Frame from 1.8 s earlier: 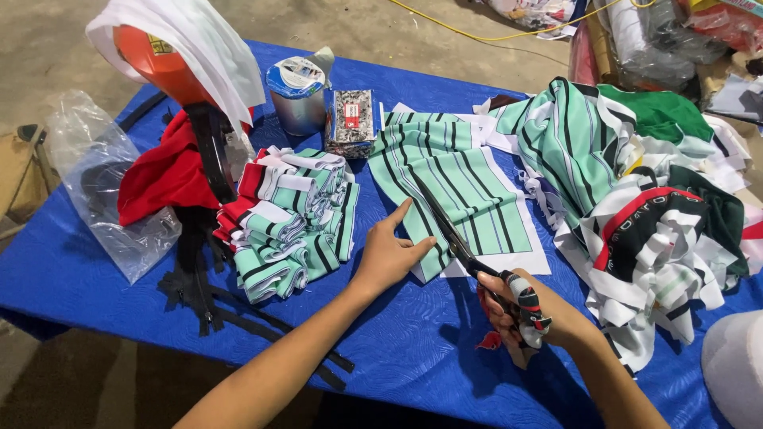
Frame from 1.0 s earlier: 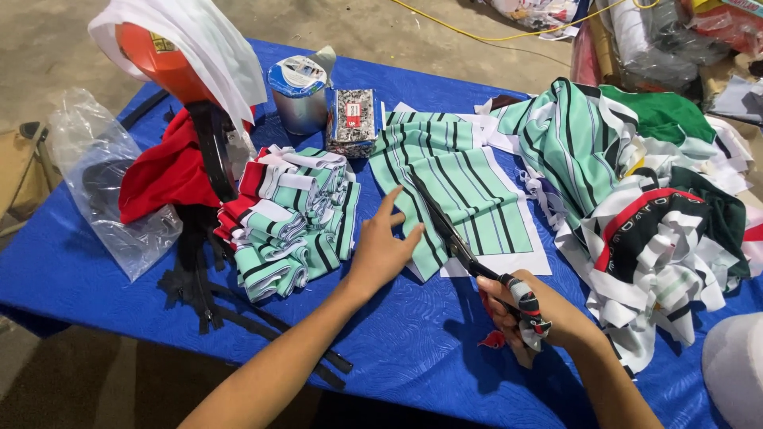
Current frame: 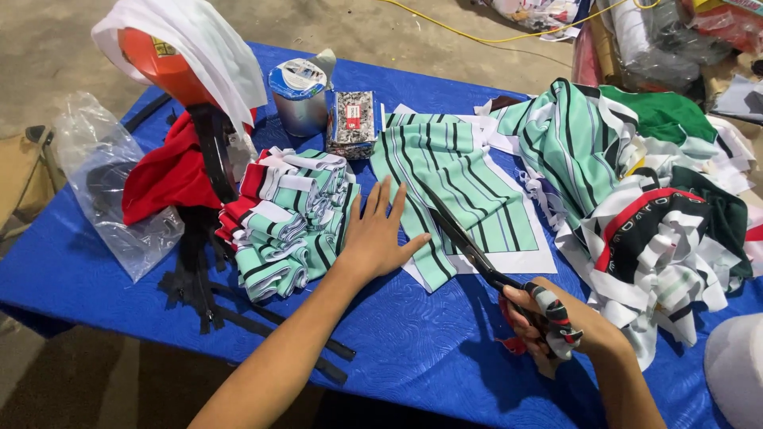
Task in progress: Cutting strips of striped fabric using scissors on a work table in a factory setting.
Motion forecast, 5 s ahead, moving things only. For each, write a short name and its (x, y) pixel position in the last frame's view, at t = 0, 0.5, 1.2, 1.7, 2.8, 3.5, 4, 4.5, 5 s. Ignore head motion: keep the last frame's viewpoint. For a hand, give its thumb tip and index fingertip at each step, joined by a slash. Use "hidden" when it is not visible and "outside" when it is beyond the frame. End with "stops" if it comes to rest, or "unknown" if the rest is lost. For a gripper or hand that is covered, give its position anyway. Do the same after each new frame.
large black scissors with cloth-wrapped handles: (491, 275) (488, 271) (484, 264) (481, 266) (476, 271) stops
left hand: (429, 235)/(405, 182) (413, 212)/(401, 212) (421, 214)/(409, 188) (423, 221)/(404, 190) stops
right hand: (499, 288)/(528, 329) (497, 288)/(527, 326) (477, 283)/(503, 322) (475, 284)/(499, 324) (483, 282)/(511, 323) (481, 280)/(508, 319) (483, 279)/(506, 324) (479, 280)/(506, 320) (476, 275)/(502, 318)

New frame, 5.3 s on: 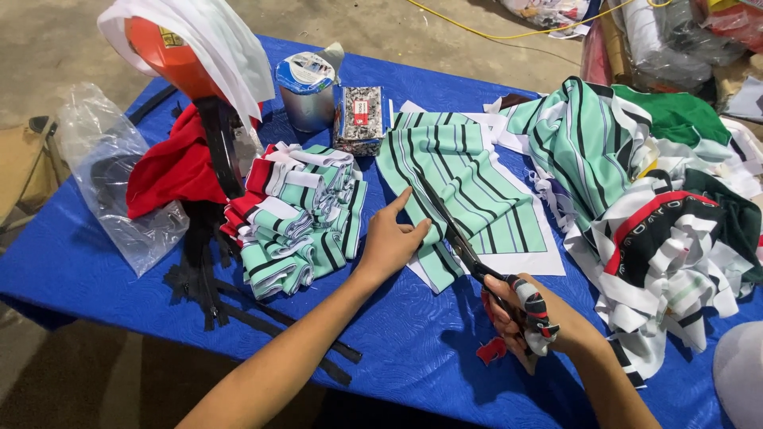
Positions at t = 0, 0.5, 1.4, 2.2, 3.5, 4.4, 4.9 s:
large black scissors with cloth-wrapped handles: (478, 268) (475, 266) (472, 264) (468, 261) (463, 255) stops
right hand: (482, 278)/(509, 319) (478, 272)/(504, 317) (476, 268)/(499, 313) (472, 266)/(491, 306) (464, 258)/(477, 305) stops

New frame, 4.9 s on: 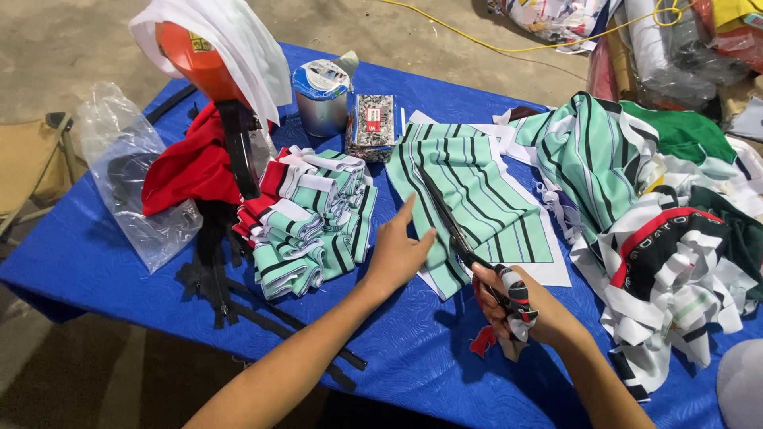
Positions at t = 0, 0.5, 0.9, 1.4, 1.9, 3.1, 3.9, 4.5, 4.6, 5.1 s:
large black scissors with cloth-wrapped handles: (470, 260) (483, 264) (493, 266) (495, 274) stops
left hand: (439, 235)/(417, 194) (413, 221)/(402, 198) (429, 208)/(408, 197) (427, 206)/(413, 208) (410, 183)/(417, 174) (482, 133)/(461, 138) (430, 224)/(433, 221) stops
right hand: (469, 264)/(485, 310) (488, 285)/(487, 315) (496, 274)/(506, 315) (489, 283)/(507, 332) (492, 284)/(512, 332) (489, 287)/(512, 329) (483, 288)/(504, 330) (486, 284)/(504, 326) (483, 284)/(511, 328) (487, 287)/(518, 333)

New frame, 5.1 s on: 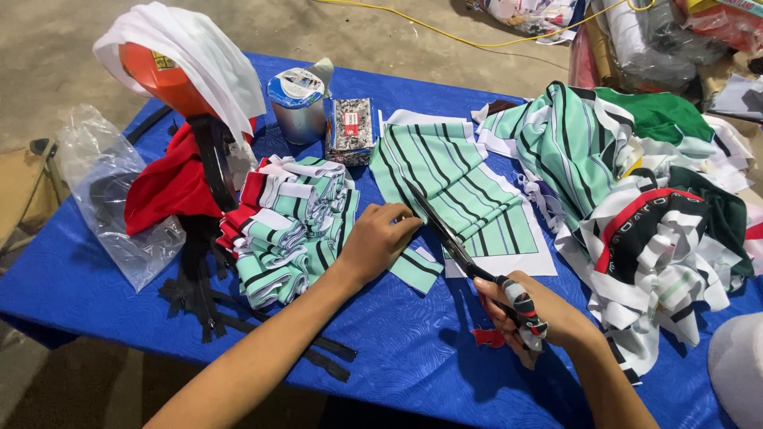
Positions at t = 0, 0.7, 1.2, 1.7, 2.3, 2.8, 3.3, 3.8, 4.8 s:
right hand: (469, 282)/(502, 326) (463, 281)/(491, 328) (469, 277)/(498, 319) (475, 281)/(499, 329) (468, 283)/(497, 327) (476, 278)/(496, 325) (469, 281)/(494, 329) (462, 283)/(493, 328) (461, 276)/(483, 323)

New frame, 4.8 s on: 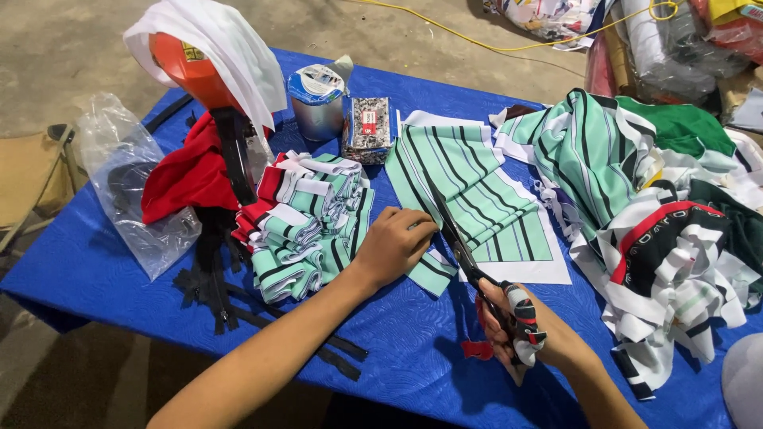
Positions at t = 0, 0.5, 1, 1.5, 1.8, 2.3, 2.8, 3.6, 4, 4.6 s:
left hand: (429, 235)/(437, 229) (429, 236)/(437, 228) (430, 236)/(438, 228) (429, 237)/(437, 228) (431, 238)/(438, 230) (432, 238)/(438, 231) (433, 241)/(439, 234) (427, 221)/(412, 200) (423, 206)/(418, 208) (429, 208)/(428, 195)
right hand: (479, 281)/(499, 329) (470, 282)/(504, 327) (473, 279)/(499, 326) (466, 280)/(498, 324) (467, 274)/(497, 322) (464, 275)/(496, 319) (466, 271)/(492, 316) (476, 266)/(496, 307) (479, 266)/(500, 309) (477, 269)/(495, 316)

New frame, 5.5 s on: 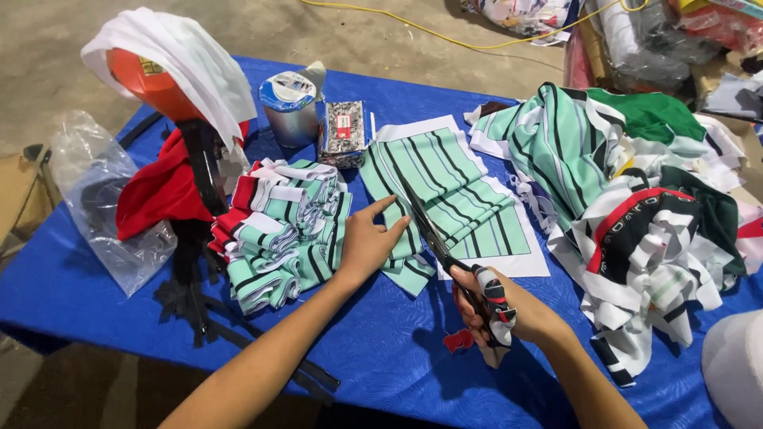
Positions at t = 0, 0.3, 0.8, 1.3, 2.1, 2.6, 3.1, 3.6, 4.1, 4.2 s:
large black scissors with cloth-wrapped handles: (451, 263) (447, 262) (446, 262) (445, 263) (440, 262) (439, 260) (438, 254) stops
right hand: (445, 273)/(468, 317) (440, 270)/(466, 314) (439, 271)/(466, 315) (440, 271)/(459, 311) (438, 270)/(456, 318) (437, 265)/(450, 307) (441, 257)/(457, 300) (441, 262)/(459, 307) (426, 271)/(446, 306) (433, 251)/(449, 293)

